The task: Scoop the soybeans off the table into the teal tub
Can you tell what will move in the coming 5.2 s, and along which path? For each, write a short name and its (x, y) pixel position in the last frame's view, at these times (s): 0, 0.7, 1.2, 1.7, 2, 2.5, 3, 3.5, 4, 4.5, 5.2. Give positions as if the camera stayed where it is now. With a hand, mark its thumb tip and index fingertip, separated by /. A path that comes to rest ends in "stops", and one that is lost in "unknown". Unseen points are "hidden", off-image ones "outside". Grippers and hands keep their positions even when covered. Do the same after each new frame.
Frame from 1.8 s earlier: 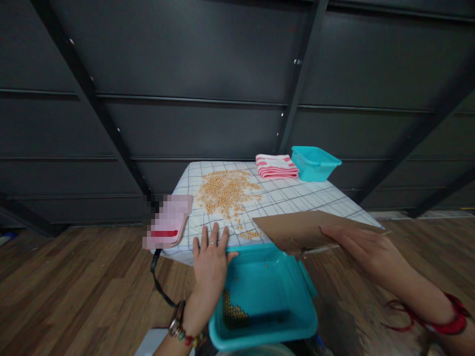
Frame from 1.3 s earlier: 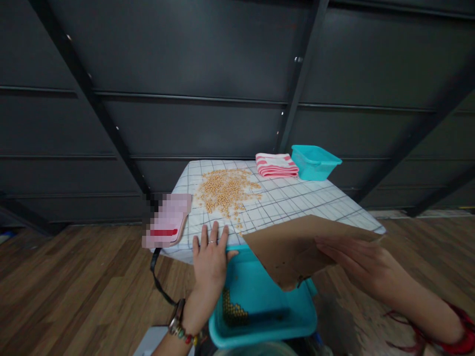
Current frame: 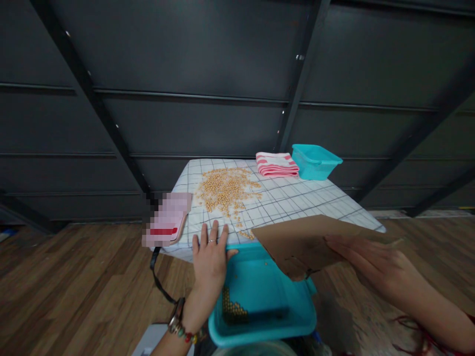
brown cardboard sheet: (312, 243) (309, 242) (306, 231) (302, 239) (312, 250) (308, 242) (305, 240) (301, 235) (306, 249) (308, 247) (311, 240)
right hand: (355, 251)/(325, 240) (353, 250)/(323, 242) (344, 239)/(318, 233) (341, 245)/(317, 240) (359, 257)/(331, 250) (352, 251)/(324, 243) (346, 249)/(320, 242) (339, 242)/(316, 236) (350, 256)/(320, 247) (354, 252)/(328, 247) (353, 250)/(326, 244)

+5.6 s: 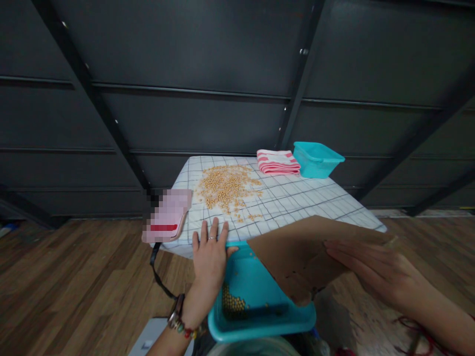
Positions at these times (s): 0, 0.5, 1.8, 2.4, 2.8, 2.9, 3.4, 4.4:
brown cardboard sheet: (308, 252) (306, 241) (294, 215) (274, 178) (250, 183) (253, 184) (265, 183) (284, 189)
right hand: (354, 260)/(327, 253) (349, 250)/(323, 242) (320, 221)/(301, 219) (299, 179)/(285, 177) (268, 184)/(256, 184) (273, 187)/(259, 187) (284, 183)/(270, 183) (309, 189)/(290, 190)

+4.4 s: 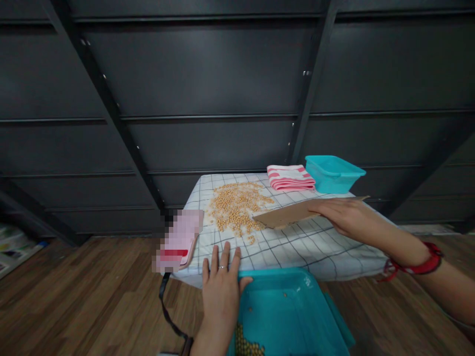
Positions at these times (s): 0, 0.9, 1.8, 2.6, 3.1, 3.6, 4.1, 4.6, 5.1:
brown cardboard sheet: (301, 211) (315, 221) (311, 229) (316, 233) (317, 243) (326, 247) (331, 249) (340, 246) (339, 259)
right hand: (329, 212)/(308, 212) (347, 222)/(325, 222) (347, 227)/(323, 228) (357, 236)/(327, 236) (359, 248)/(330, 245) (372, 254)/(338, 247) (372, 264)/(346, 251) (379, 265)/(348, 249) (391, 277)/(352, 263)

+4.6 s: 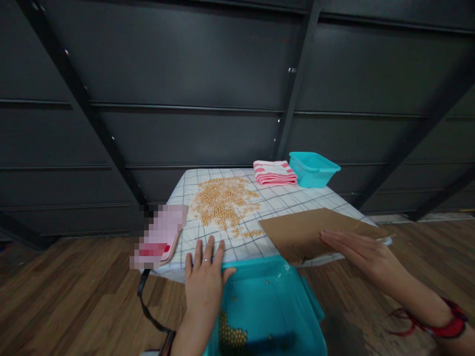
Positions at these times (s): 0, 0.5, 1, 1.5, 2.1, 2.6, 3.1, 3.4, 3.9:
brown cardboard sheet: (314, 233) (312, 245) (311, 247) (310, 244) (306, 270) (314, 248) (314, 267) (313, 239) (301, 242)
right hand: (344, 248)/(320, 236) (352, 257)/(323, 247) (348, 258)/(320, 250) (350, 254)/(320, 245) (355, 279)/(322, 268) (361, 258)/(331, 252) (369, 272)/(331, 262) (353, 250)/(324, 241) (339, 250)/(315, 245)

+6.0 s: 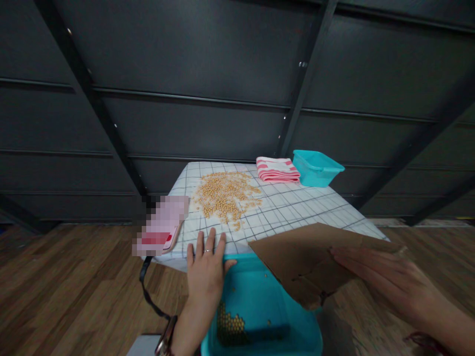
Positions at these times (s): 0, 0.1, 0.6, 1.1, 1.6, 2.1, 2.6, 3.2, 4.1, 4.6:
brown cardboard sheet: (313, 257) (315, 251) (313, 259) (310, 262) (303, 249) (293, 249) (310, 256) (298, 224) (275, 210) (279, 212)
right hand: (368, 265)/(336, 260) (366, 265)/(331, 256) (363, 269)/(328, 260) (362, 271)/(325, 259) (351, 259)/(321, 252) (329, 256)/(307, 251) (360, 265)/(326, 256) (333, 231)/(305, 227) (300, 212)/(282, 211) (306, 215)/(288, 214)

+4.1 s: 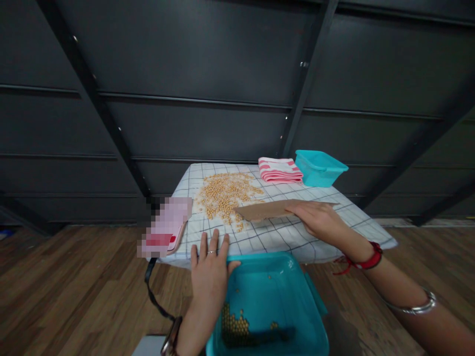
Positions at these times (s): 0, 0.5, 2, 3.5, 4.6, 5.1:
brown cardboard sheet: (278, 210) (281, 212) (283, 218) (285, 225) (288, 222) (285, 232)
right hand: (303, 212)/(285, 211) (309, 215)/(291, 214) (315, 218)/(296, 217) (317, 226)/(295, 230) (326, 222)/(300, 224) (325, 229)/(301, 234)

